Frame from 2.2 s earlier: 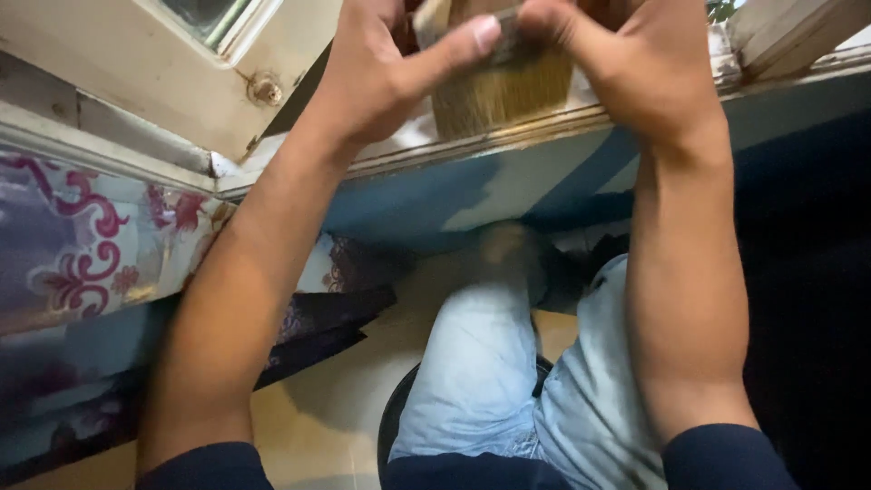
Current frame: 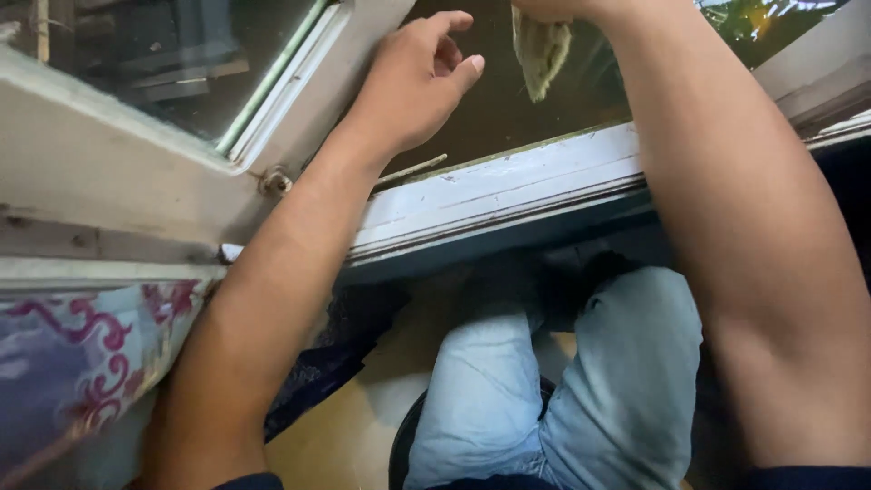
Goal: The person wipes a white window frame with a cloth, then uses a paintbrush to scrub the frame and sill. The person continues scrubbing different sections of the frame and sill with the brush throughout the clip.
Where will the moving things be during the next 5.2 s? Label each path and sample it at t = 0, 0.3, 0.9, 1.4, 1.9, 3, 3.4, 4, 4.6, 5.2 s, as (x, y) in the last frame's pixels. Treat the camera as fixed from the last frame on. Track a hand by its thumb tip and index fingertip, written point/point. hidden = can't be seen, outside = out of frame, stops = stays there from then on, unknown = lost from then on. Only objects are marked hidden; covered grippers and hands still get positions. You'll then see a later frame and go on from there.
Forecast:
wide wooden paintbrush with red-tipped handle: hidden hidden (591, 67) (616, 43) (599, 61) (585, 68) (595, 59) (625, 87) (630, 163) (692, 194)
left hand: (477, 57)/(470, 17) (524, 80)/(510, 21) (579, 151)/(556, 119) (597, 131)/(565, 88) (590, 125)/(563, 81) (586, 153)/(586, 114) (584, 130)/(553, 92) (597, 159)/(541, 140) (563, 151)/(543, 131) (554, 164)/(544, 141)

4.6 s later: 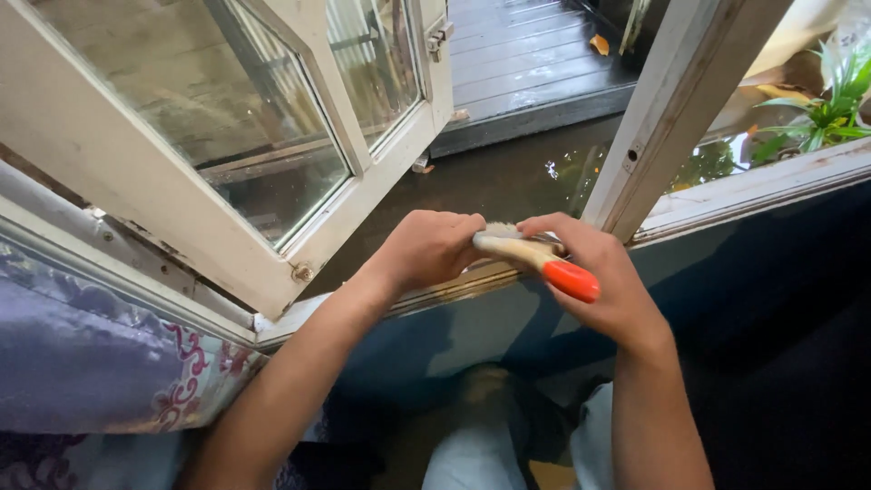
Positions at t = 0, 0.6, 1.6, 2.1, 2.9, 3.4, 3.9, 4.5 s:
wide wooden paintbrush with red-tipped handle: (524, 252) (549, 259) (604, 273) (749, 264) (731, 268) (737, 258) (749, 259) (740, 265)
left hand: (491, 252)/(476, 241) (489, 264)/(478, 247) (499, 256)/(486, 243) (645, 230)/(626, 147) (659, 228)/(591, 123) (653, 238)/(624, 176) (652, 246)/(624, 175) (648, 247)/(618, 174)
right hand: (534, 280)/(522, 238) (525, 276)/(522, 235) (591, 271)/(581, 264) (779, 244)/(758, 257) (669, 245)/(690, 226) (701, 219)/(710, 233) (719, 217)/(727, 234) (737, 230)/(740, 259)

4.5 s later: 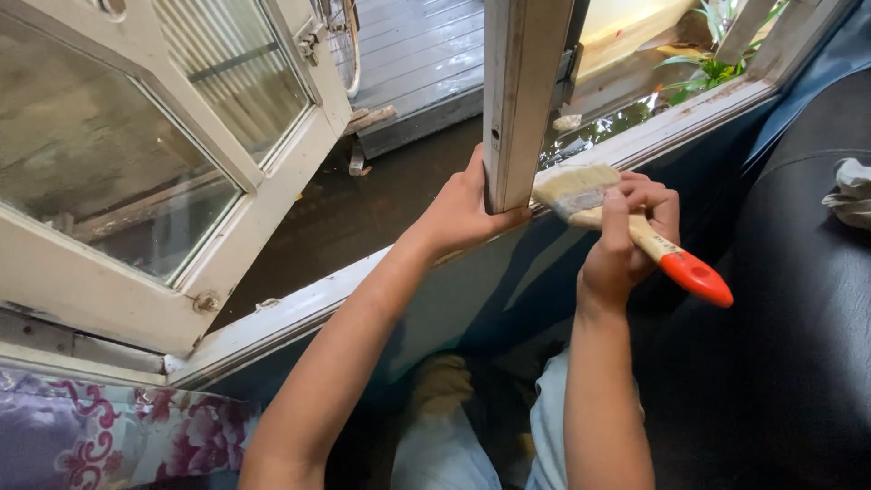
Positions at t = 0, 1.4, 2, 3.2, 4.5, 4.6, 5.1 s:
right hand: (608, 187)/(615, 213) (608, 195)/(620, 218) (600, 188)/(609, 212) (585, 185)/(595, 207) (606, 185)/(618, 199) (594, 187)/(606, 198) (598, 187)/(609, 191)

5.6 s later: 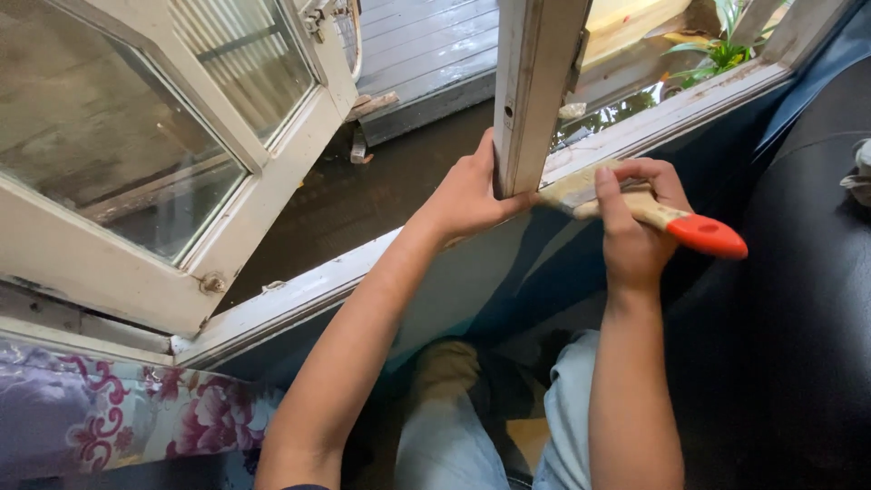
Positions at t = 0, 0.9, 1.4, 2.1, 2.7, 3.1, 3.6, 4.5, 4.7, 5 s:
wide wooden paintbrush with red-tipped handle: (629, 201) (623, 204) (620, 205) (619, 104) (618, 112) (630, 179) (609, 205) (607, 216) (605, 204) (603, 205)
left hand: (543, 198)/(512, 133) (542, 198)/(513, 135) (540, 200)/(512, 136) (540, 194)/(516, 130) (538, 194)/(514, 139) (540, 197)/(511, 138) (540, 195)/(484, 91) (540, 193)/(508, 135) stops
right hand: (596, 167)/(610, 173) (564, 182)/(603, 170) (555, 191)/(601, 164) (603, 94)/(621, 64) (605, 100)/(615, 98) (610, 142)/(621, 104) (582, 170)/(591, 140) (580, 174)/(581, 178) (584, 166)/(590, 175) (580, 169)/(582, 184)

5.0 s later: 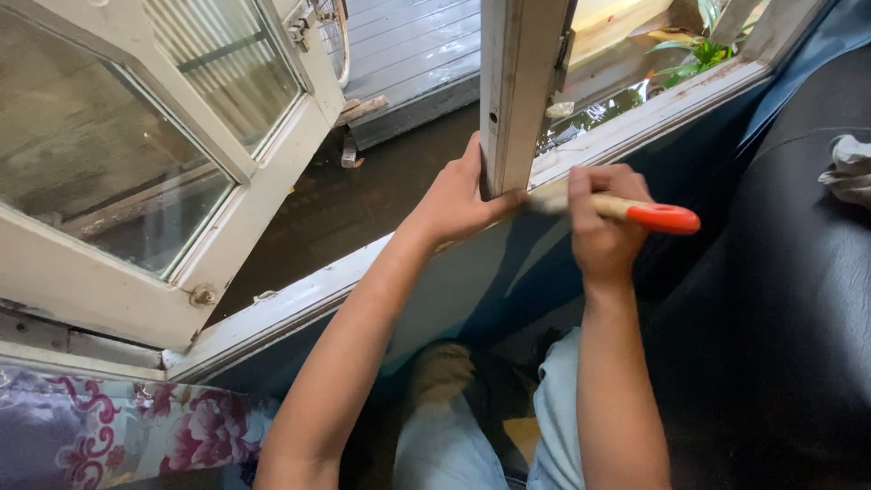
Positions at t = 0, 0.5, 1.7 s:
wide wooden paintbrush with red-tipped handle: (592, 204) (598, 212) (643, 228)
right hand: (569, 170)/(571, 185) (586, 177)/(584, 211) (623, 189)/(617, 214)

